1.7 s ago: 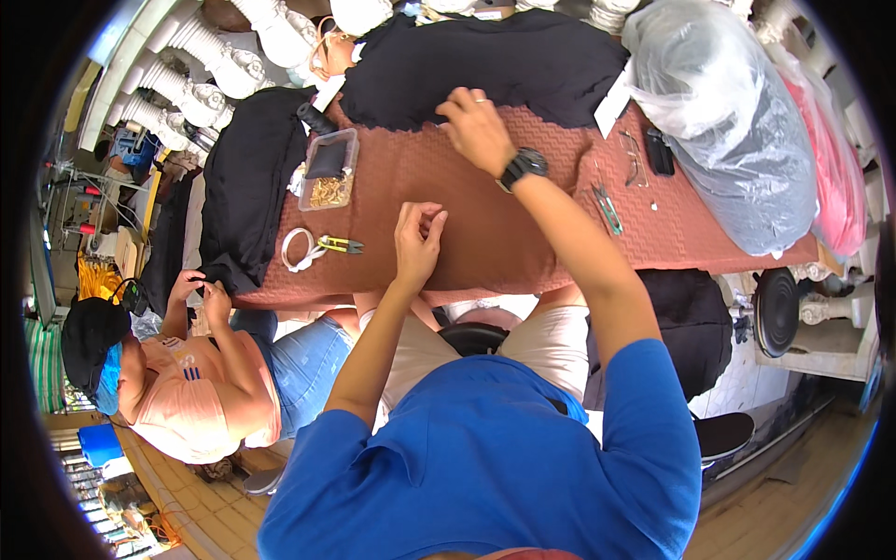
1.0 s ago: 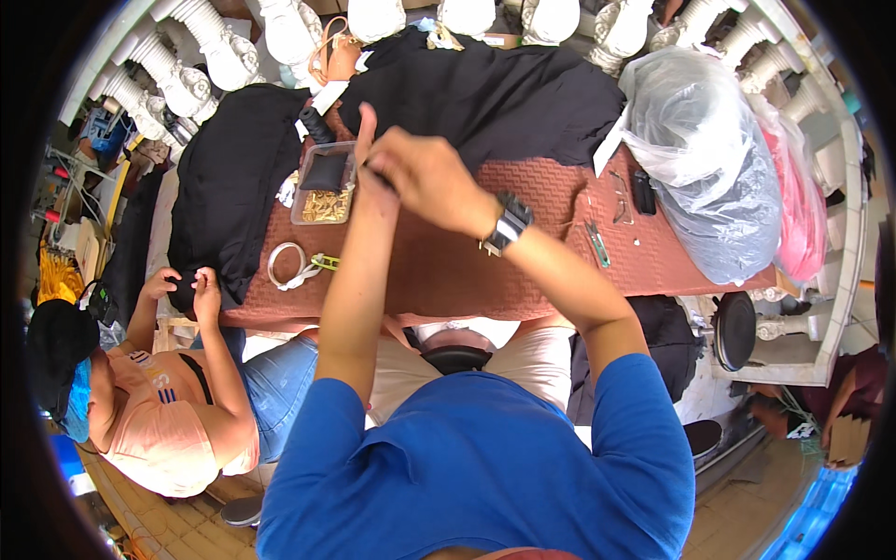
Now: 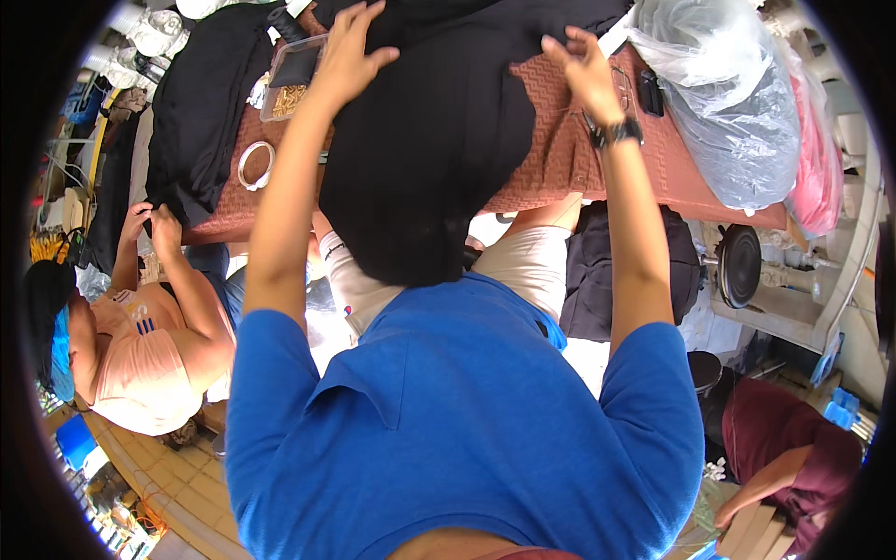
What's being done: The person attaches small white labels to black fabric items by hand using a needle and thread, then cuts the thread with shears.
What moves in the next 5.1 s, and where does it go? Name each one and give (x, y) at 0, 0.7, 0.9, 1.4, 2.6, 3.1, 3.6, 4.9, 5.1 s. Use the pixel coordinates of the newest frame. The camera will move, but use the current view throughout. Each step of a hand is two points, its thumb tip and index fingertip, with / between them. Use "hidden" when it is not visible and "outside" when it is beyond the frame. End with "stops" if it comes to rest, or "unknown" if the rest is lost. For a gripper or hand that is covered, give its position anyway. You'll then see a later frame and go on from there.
black sleeveless top: (427, 126) (426, 121) (436, 147) (462, 201) (457, 178) (451, 173) (461, 145) (451, 146) (451, 151)
left hand: (391, 38)/(382, 3) (320, 183)/(344, 174) (358, 214)/(411, 208) (216, 265)/(243, 209) (328, 281)/(323, 257) (360, 98)/(353, 83) (368, 46)/(361, 53) (357, 116)/(340, 111) (346, 115)/(339, 118)
right hand: (546, 42)/(568, 32) (523, 207)/(525, 208) (535, 204)/(506, 198) (666, 223)/(653, 185) (577, 252)/(580, 243) (510, 103)/(508, 89) (531, 43)/(530, 43) (400, 135)/(395, 103) (395, 139)/(389, 110)

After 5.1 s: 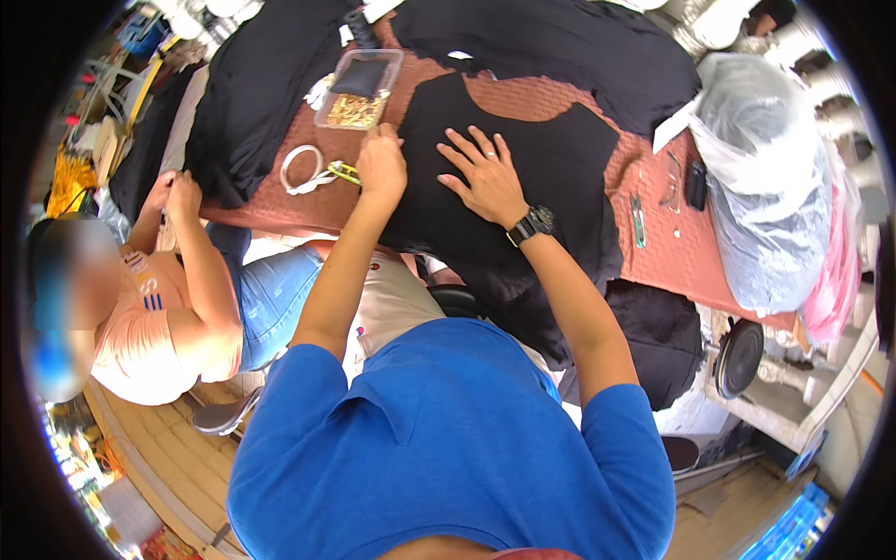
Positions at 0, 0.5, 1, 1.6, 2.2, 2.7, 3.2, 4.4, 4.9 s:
black sleeveless top: (501, 217) (521, 214) (529, 224) (529, 224) (529, 224) (529, 224) (506, 213) stops
white notched card template: (675, 123) (675, 123) (690, 119) (517, 156) (542, 150) stops
left hand: (400, 139)/(392, 140) (503, 167)/(500, 127) (572, 233)/(587, 206) (515, 164)/(506, 145) (539, 157)/(527, 129) (544, 153)/(528, 126) (438, 82)/(427, 74) (527, 205)/(527, 171) (524, 204)/(528, 174)
right hand: (443, 179)/(444, 147) (571, 145)/(587, 128) (659, 135)/(680, 125) (544, 177)/(556, 149) (573, 126)/(581, 111) (567, 126)/(581, 108) (569, 129)/(577, 113) stops

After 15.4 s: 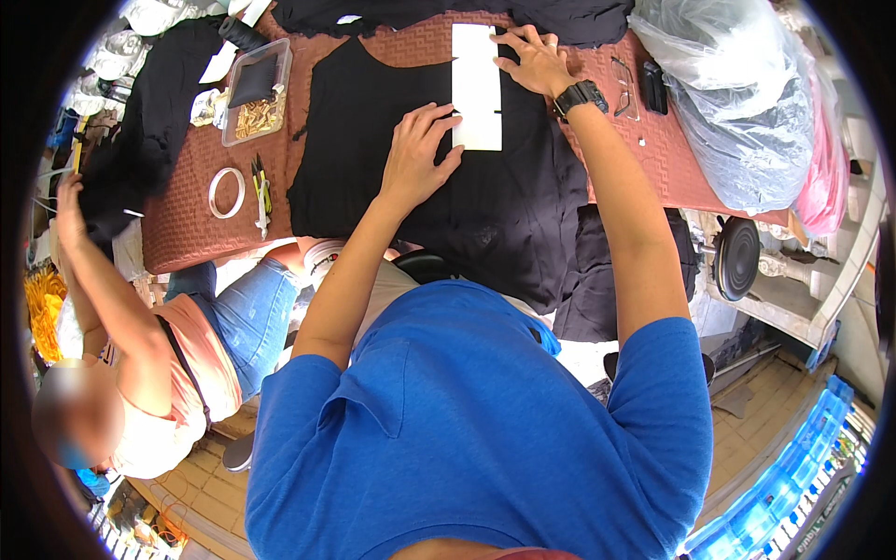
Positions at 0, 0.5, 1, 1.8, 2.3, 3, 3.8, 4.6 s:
right hand: (497, 61)/(494, 37) (497, 60)/(494, 37) (497, 61)/(494, 37) (499, 60)/(496, 38) (498, 60)/(495, 38) (507, 56)/(492, 36) (507, 63)/(495, 36) (259, 118)/(259, 116)

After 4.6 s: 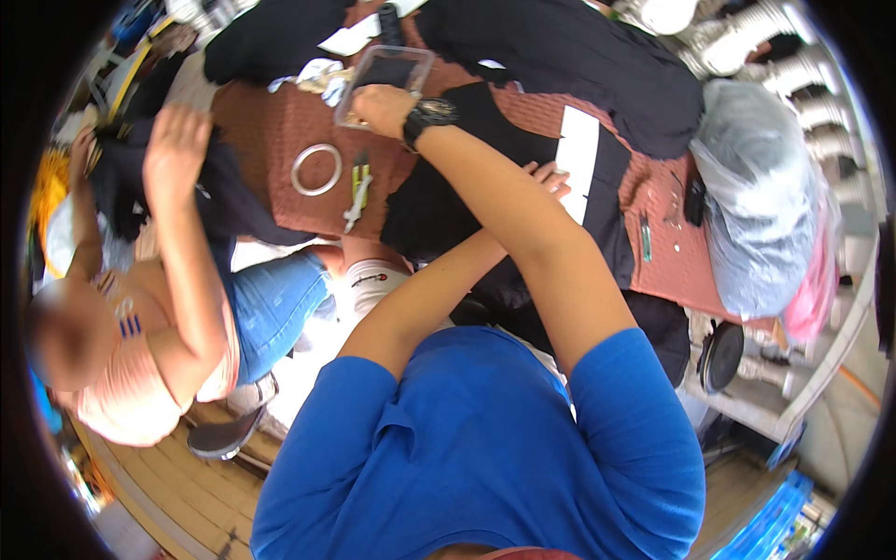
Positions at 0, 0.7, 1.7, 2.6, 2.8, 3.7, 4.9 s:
small white chalk piece: hidden hidden (546, 145) (568, 179) (588, 189) hidden hidden
right hand: (365, 112)/(363, 111) (371, 98)/(365, 94) (554, 149)/(547, 134) (578, 189)/(575, 178) (591, 189)/(592, 178) (570, 209)/(574, 186) (404, 61)/(393, 48)

